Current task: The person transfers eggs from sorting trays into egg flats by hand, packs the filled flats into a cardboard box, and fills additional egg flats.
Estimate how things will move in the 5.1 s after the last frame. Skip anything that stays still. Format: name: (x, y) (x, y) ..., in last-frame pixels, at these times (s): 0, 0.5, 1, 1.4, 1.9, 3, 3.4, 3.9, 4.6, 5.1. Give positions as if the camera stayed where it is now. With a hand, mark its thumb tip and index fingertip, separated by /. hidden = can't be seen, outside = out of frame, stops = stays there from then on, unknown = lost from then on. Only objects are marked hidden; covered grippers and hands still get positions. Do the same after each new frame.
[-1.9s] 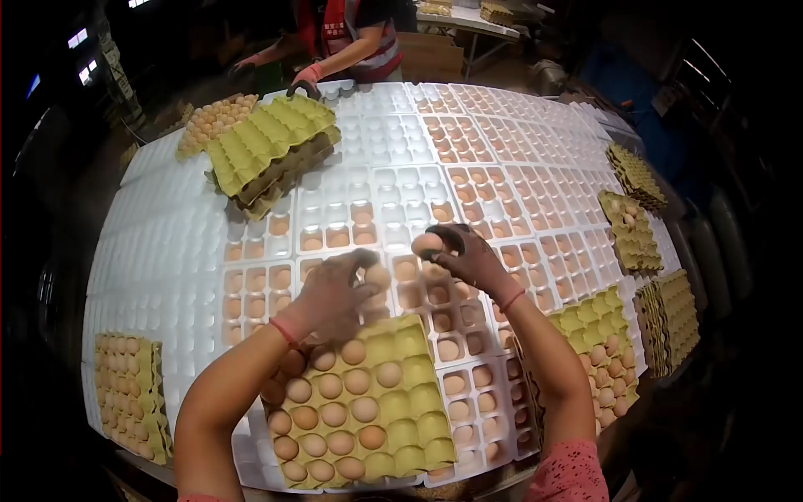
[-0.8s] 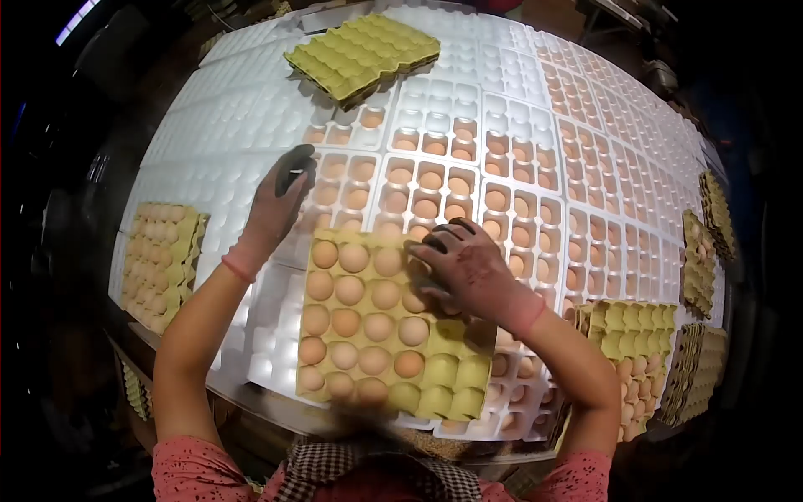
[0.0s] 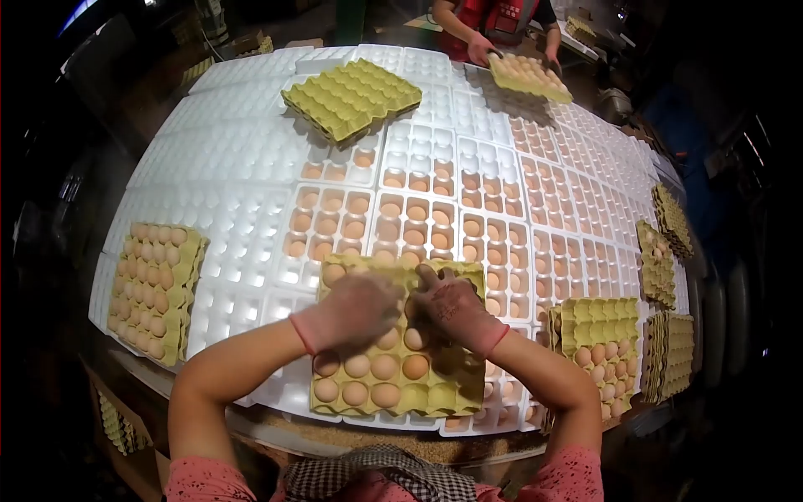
brown eggs: (378, 244) (347, 203) hidden hidden hidden hidden hidden hidden hidden hidden
brown eggs: hidden hidden hidden (366, 293) (370, 267) hidden hidden hidden hidden hidden
brown eggs: hidden hidden hidden hidden hidden hidden hidden hidden (436, 352) (298, 272)
left hand: (397, 318)/(397, 296) (347, 210)/(351, 188) (315, 128)/(313, 126) (342, 154)/(331, 137) (329, 294)/(340, 268) (274, 206)/(270, 185) (273, 185)/(264, 163) (264, 343)/(278, 308) (380, 358)/(391, 323) (230, 263)/(223, 238)
right hand: (423, 313)/(423, 296) (389, 153)/(402, 146) (330, 144)/(337, 107) (385, 136)/(381, 105) (371, 278)/(366, 251) (284, 177)/(279, 162) (260, 156)/(266, 150) (396, 358)/(387, 330) (436, 373)/(439, 335) (310, 289)/(297, 258)

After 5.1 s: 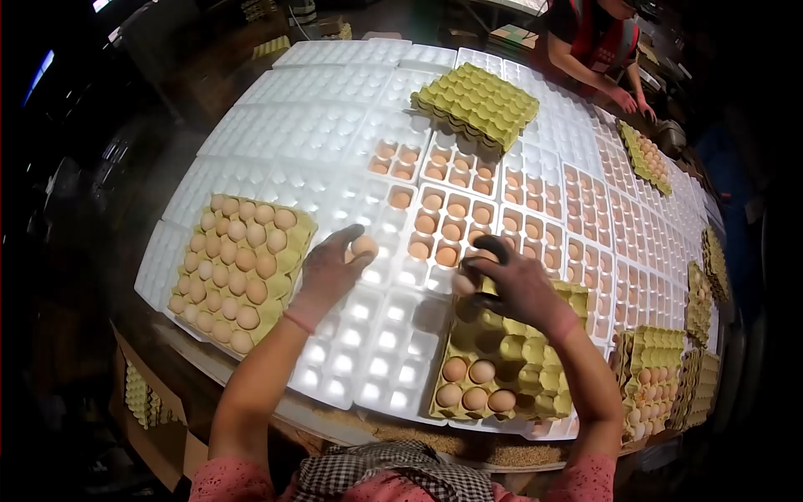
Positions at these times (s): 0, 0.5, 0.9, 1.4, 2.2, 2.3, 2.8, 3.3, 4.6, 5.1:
yellow-green pulp egg tray: (508, 351) (508, 351) (508, 351) (508, 351) (508, 351) (508, 351) (508, 351) (553, 313) (602, 244) (602, 244)
brown eggs: hidden hidden hidden hidden hidden hidden hidden hidden (202, 307) (220, 310)
left hand: (367, 260)/(357, 231) (371, 237)/(362, 213) (431, 385)/(447, 356) (452, 414)/(461, 384) (384, 273)/(381, 246) (387, 269)/(387, 242) (386, 357)/(388, 324) (496, 353)/(488, 317) (198, 325)/(200, 297) (214, 324)/(226, 299)
right hand: (476, 299)/(469, 268) (364, 193)/(367, 181) (491, 379)/(486, 355) (513, 414)/(520, 384) (421, 277)/(429, 269) (421, 283)/(430, 276) (381, 242)/(393, 202) (607, 373)/(613, 356) (231, 328)/(229, 304) (254, 300)/(254, 280)

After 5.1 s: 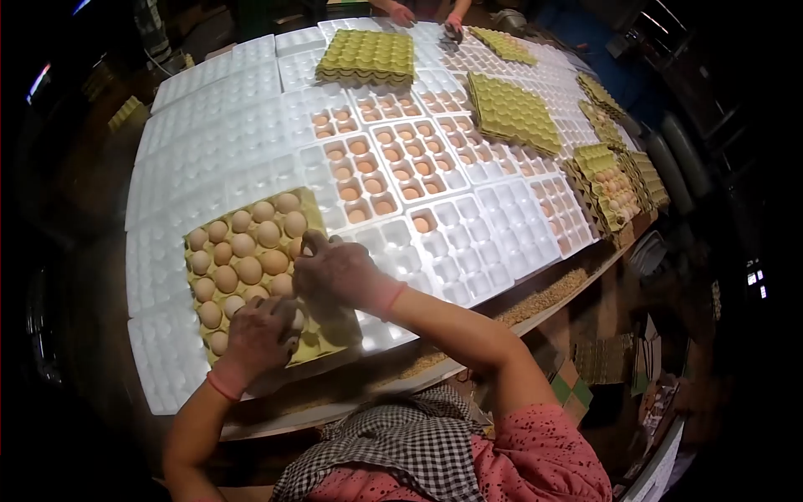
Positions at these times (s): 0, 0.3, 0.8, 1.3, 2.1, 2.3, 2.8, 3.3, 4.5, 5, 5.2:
yellow-green pulp egg tray: (261, 279) (261, 279) (261, 279) (257, 278) (425, 269) (430, 263) stops
brown eggs: (294, 320) (393, 262) hidden hidden hidden hidden hidden hidden hidden hidden hidden
brown eggs: (301, 248) (439, 237) hidden hidden hidden hidden hidden hidden hidden hidden hidden
brown eggs: hidden hidden hidden hidden hidden hidden hidden hidden (466, 178) (479, 190) (484, 195)
brown eggs: hidden hidden hidden hidden hidden hidden hidden hidden (481, 223) (508, 207) (520, 200)
left hand: (295, 341)/(293, 303) (392, 278)/(394, 246) (318, 201)/(306, 170) (179, 256)/(192, 252) (453, 194)/(433, 178) (502, 259)/(497, 234) (499, 258)/(483, 241) (509, 246)/(497, 221) (467, 191)/(462, 171) (450, 217)/(452, 202) (481, 207)/(480, 186)
right hand: (316, 286)/(303, 268) (438, 244)/(448, 220) (402, 217)/(404, 201) (318, 274)/(327, 251) (474, 345)/(481, 323) (522, 306)/(519, 283) (511, 277)/(502, 253) (521, 219)/(521, 197) (487, 237)/(483, 218) (460, 235)/(454, 217) (526, 209)/(522, 194)

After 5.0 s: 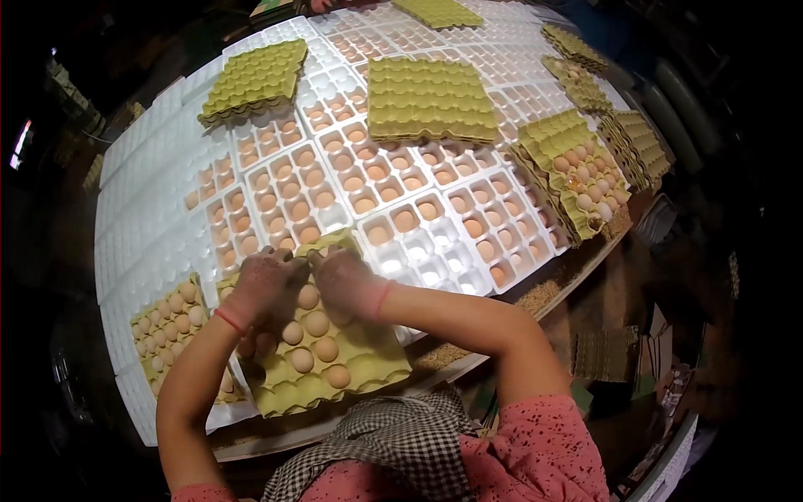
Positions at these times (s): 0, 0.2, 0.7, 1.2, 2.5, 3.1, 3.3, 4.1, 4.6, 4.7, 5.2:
brown eggs: (315, 255) (322, 260) (401, 286) hidden hidden hidden hidden hidden hidden hidden hidden
left hand: (296, 287)/(302, 266) (316, 279)/(318, 247) (396, 287)/(395, 266) (300, 309)/(310, 286) (463, 260)/(457, 235) (241, 269)/(232, 242) (253, 363)/(243, 339) (263, 321)/(256, 297) (167, 257)/(166, 251) (162, 243)/(161, 233) (220, 310)/(219, 284)
right hand: (331, 293)/(325, 272) (390, 265)/(391, 240) (420, 275)/(416, 260) (341, 379)/(335, 358) (465, 290)/(471, 271) (444, 285)/(454, 260) (311, 387)/(291, 370) (277, 302)/(266, 295) (192, 248)/(191, 247) (172, 228)/(169, 221) (266, 290)/(244, 275)

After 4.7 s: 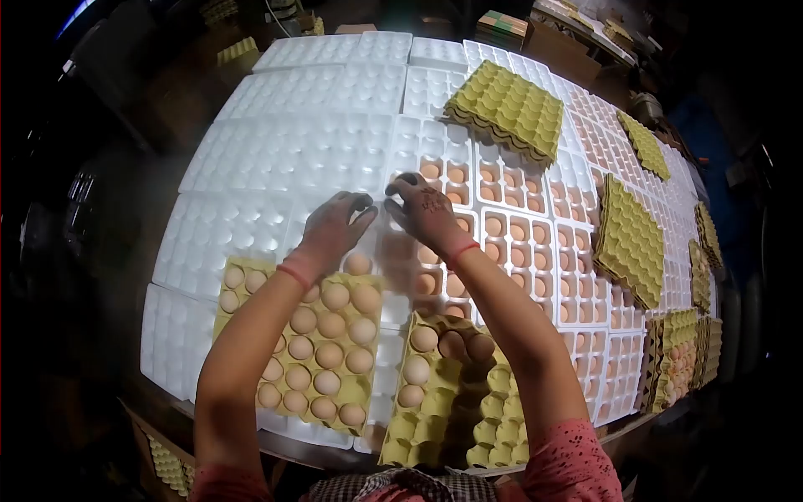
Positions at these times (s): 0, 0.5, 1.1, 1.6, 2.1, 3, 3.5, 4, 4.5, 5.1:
yellow-green pulp egg tray: (454, 395) (454, 395) (454, 395) (454, 395) (454, 395) (454, 395) (454, 395) (468, 391) (665, 233) (633, 243)
brown eggs: hidden hidden (420, 386) (302, 343) hidden hidden hidden hidden hidden hidden
left hand: (370, 220)/(367, 204) (418, 352)/(441, 329) (418, 422)/(423, 393) (314, 363)/(300, 322) (295, 204)/(293, 187) (290, 307)/(288, 278) (323, 248)/(334, 232) (416, 431)/(425, 389) (653, 233)/(666, 198) (627, 239)/(615, 214)
right hand: (389, 210)/(386, 196) (485, 360)/(474, 336) (462, 356)/(452, 324) (425, 374)/(426, 366) (321, 205)/(336, 194) (388, 195)/(385, 179) (400, 196)/(398, 172) (534, 438)/(549, 419) (693, 280)/(691, 274) (667, 287)/(669, 276)

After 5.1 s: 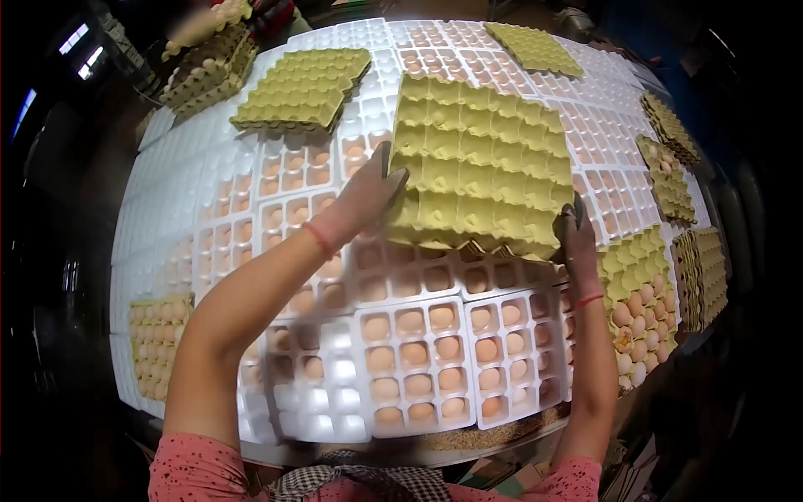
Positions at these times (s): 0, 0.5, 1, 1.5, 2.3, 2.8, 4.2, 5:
yellow-green pulp egg tray: (481, 167) (416, 259) (416, 259) (416, 259) (416, 259) hidden hidden hidden
stack of olive egg trays: (700, 276) (700, 276) (700, 276) (702, 278) (561, 326) (431, 250) (375, 240) (375, 240)
left hand: (404, 171)/(391, 145) outside unknown
right hand: (567, 210)/(574, 193) (516, 298)/(538, 271) (708, 325)/(709, 331) (703, 309)/(695, 302) (470, 450)/(483, 446) (573, 295)/(586, 252) (187, 404)/(170, 388) (176, 354)/(174, 335)

